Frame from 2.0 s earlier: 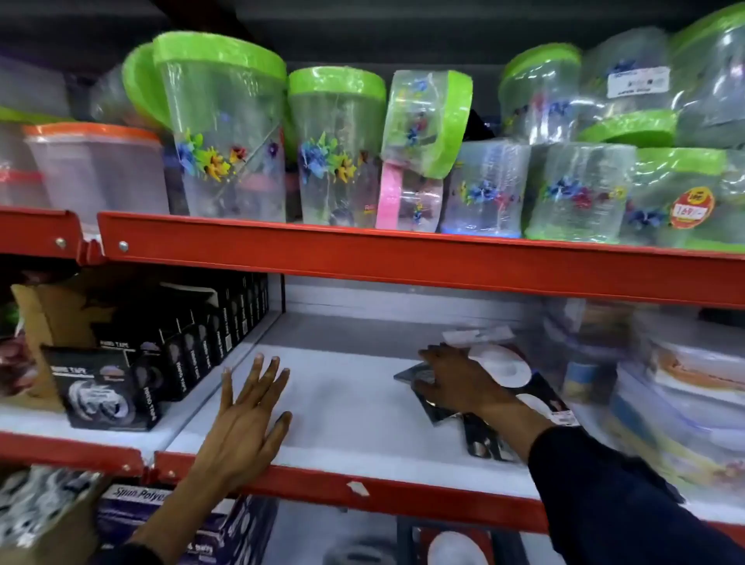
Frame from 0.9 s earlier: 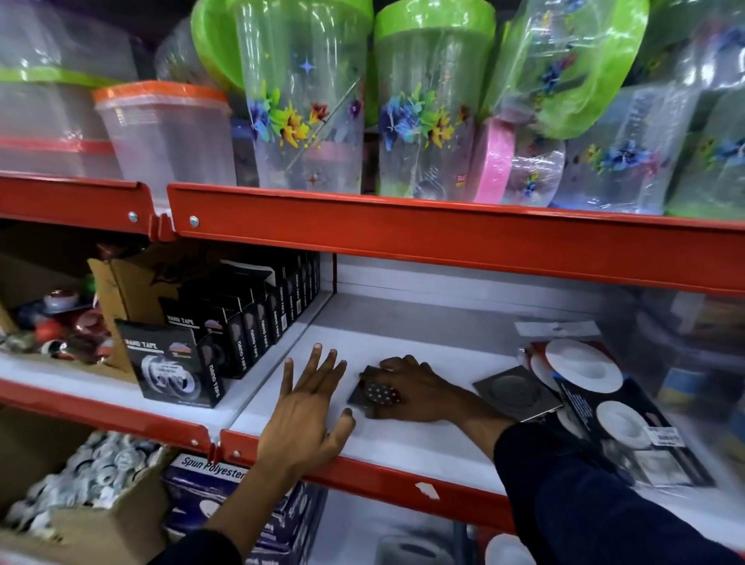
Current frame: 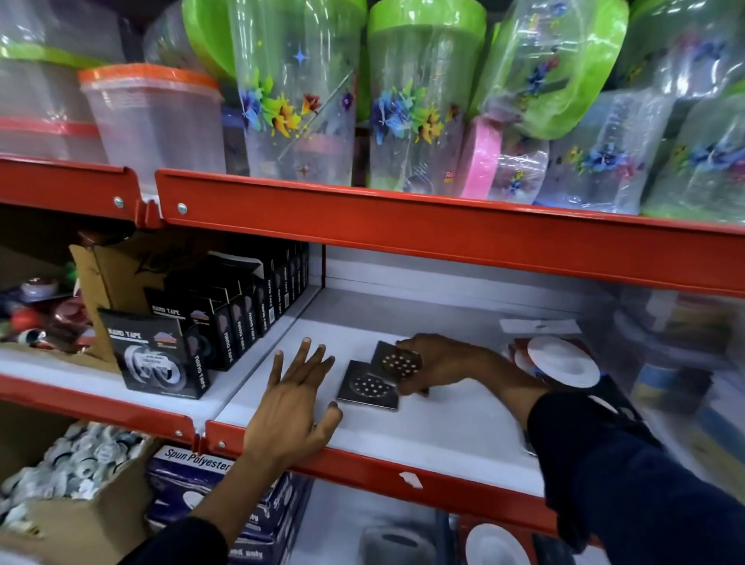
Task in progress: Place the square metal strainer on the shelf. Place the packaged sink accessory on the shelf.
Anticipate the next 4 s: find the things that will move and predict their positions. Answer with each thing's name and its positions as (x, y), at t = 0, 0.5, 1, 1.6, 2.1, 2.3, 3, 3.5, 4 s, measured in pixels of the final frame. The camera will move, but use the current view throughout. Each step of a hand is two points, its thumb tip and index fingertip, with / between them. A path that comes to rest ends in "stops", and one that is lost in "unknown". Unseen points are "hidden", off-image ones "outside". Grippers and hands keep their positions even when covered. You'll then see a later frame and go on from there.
square metal drain strainer: (396, 362) (365, 382) (375, 383) stops
packaged white sink strainer set with hang tab: (576, 382) (576, 382) (601, 406) (601, 406) (507, 404) (500, 414) (499, 433) (499, 433) hidden
packaged white sink strainer set: (545, 414) (545, 414) (545, 414) (545, 414) (545, 414) (545, 414) (584, 399) (540, 365) (489, 404)
left hand: (336, 403)/(332, 354) (335, 404)/(333, 353) (380, 419)/(367, 372) (381, 421)/(372, 376) (380, 424)/(372, 379) (379, 426)/(372, 383) (380, 427)/(372, 383) (379, 428)/(372, 385) (357, 413)/(350, 366)
right hand: (401, 394)/(403, 370) (372, 404)/(377, 348) (516, 386)/(555, 347) (546, 398)/(596, 361) (445, 396)/(508, 361) (443, 387)/(506, 365) (615, 391)/(626, 394) (583, 359)/(573, 368) (496, 384)/(528, 359)

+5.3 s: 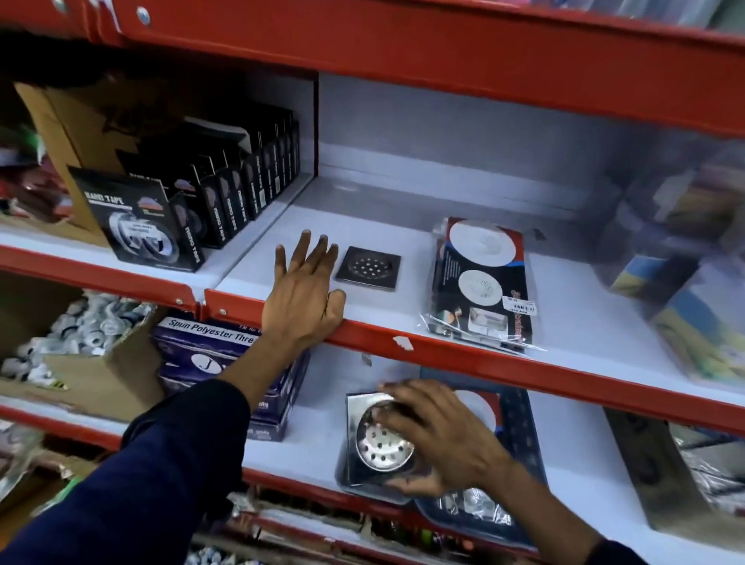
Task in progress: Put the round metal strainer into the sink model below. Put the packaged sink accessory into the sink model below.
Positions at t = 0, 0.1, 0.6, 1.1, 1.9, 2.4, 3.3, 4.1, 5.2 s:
square metal drain strainer: (369, 267) (369, 267) (369, 267) (369, 267) (376, 257) (396, 401) (373, 449) (383, 453) (383, 453)
square metal drain strainer: (382, 435) (379, 437) (372, 448) (379, 450) (379, 450) (379, 450) hidden hidden hidden
packaged white sink strainer set: (481, 281) (481, 281) (481, 281) (481, 281) (481, 281) (481, 281) (481, 281) (491, 283) (506, 503)
left hand: (339, 286)/(332, 247) (339, 287)/(331, 248) (336, 290)/(332, 249) (337, 290)/(333, 248) (336, 291)/(331, 247) (335, 292)/(330, 251) (332, 292)/(329, 254) (449, 293)/(446, 291) (451, 551)/(444, 536)
right hand: (383, 479)/(376, 406) (375, 479)/(373, 414) (371, 474)/(375, 413) (380, 355)/(373, 339) (368, 283)/(389, 230) (392, 451)/(388, 357) (370, 445)/(364, 407) (535, 308)/(538, 305) outside/(553, 562)

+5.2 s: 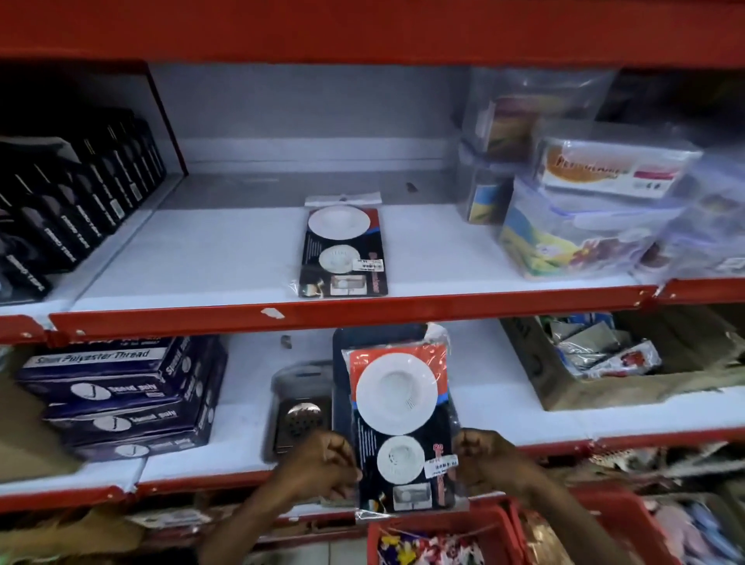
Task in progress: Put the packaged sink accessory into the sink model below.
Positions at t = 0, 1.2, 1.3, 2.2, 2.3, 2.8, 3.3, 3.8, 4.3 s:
packaged white sink strainer set with hang tab: (341, 248) (341, 248) (341, 248) (380, 314) (385, 348) (401, 429) (395, 389) stops
packaged white sink strainer set: (399, 425) (388, 392) (388, 392) (388, 392) (388, 392) (388, 392) hidden hidden hidden
left hand: (359, 481)/(352, 471) (319, 288)/(330, 277) (315, 267)/(314, 247) (332, 381)/(329, 354) (342, 413)/(346, 386) (363, 484)/(362, 455) (373, 415)/(364, 399) (369, 410)/(363, 391) (278, 431)/(294, 419)
right hand: (449, 482)/(449, 460) (397, 266)/(390, 249) (382, 253)/(391, 241) (437, 375)/(428, 352) (443, 405)/(435, 387) (453, 480)/(444, 461) (436, 408)/(440, 405) (425, 401)/(423, 399) (332, 439)/(318, 416)

